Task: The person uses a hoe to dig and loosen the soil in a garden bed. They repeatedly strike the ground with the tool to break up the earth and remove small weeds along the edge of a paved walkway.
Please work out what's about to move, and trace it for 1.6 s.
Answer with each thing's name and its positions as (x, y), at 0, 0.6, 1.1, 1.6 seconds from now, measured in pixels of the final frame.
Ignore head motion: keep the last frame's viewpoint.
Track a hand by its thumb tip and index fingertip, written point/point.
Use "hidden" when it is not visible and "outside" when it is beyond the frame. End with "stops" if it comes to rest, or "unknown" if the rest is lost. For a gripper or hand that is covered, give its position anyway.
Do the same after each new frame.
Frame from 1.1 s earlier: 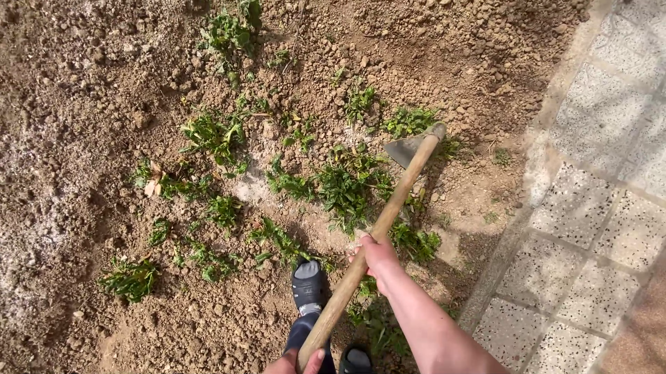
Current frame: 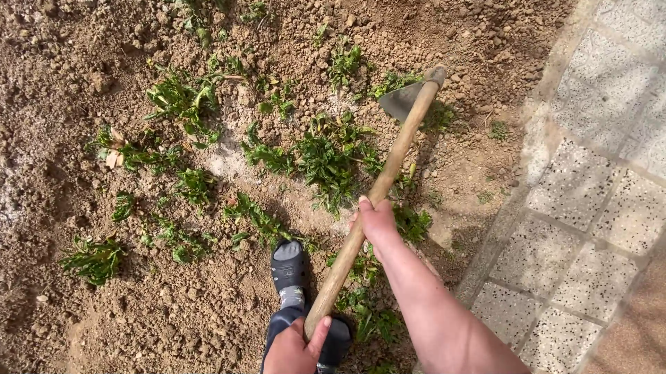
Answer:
wooden-handled hoe: (375, 199) (380, 219) (415, 209) (405, 232)
left hand: (328, 319)/(315, 332) (320, 341)/(302, 349) (368, 308)/(344, 329) (359, 338)/(337, 351)
right hand: (363, 199)/(365, 202) (367, 219)/(371, 218) (408, 201)/(410, 199) (400, 224)/(397, 227)

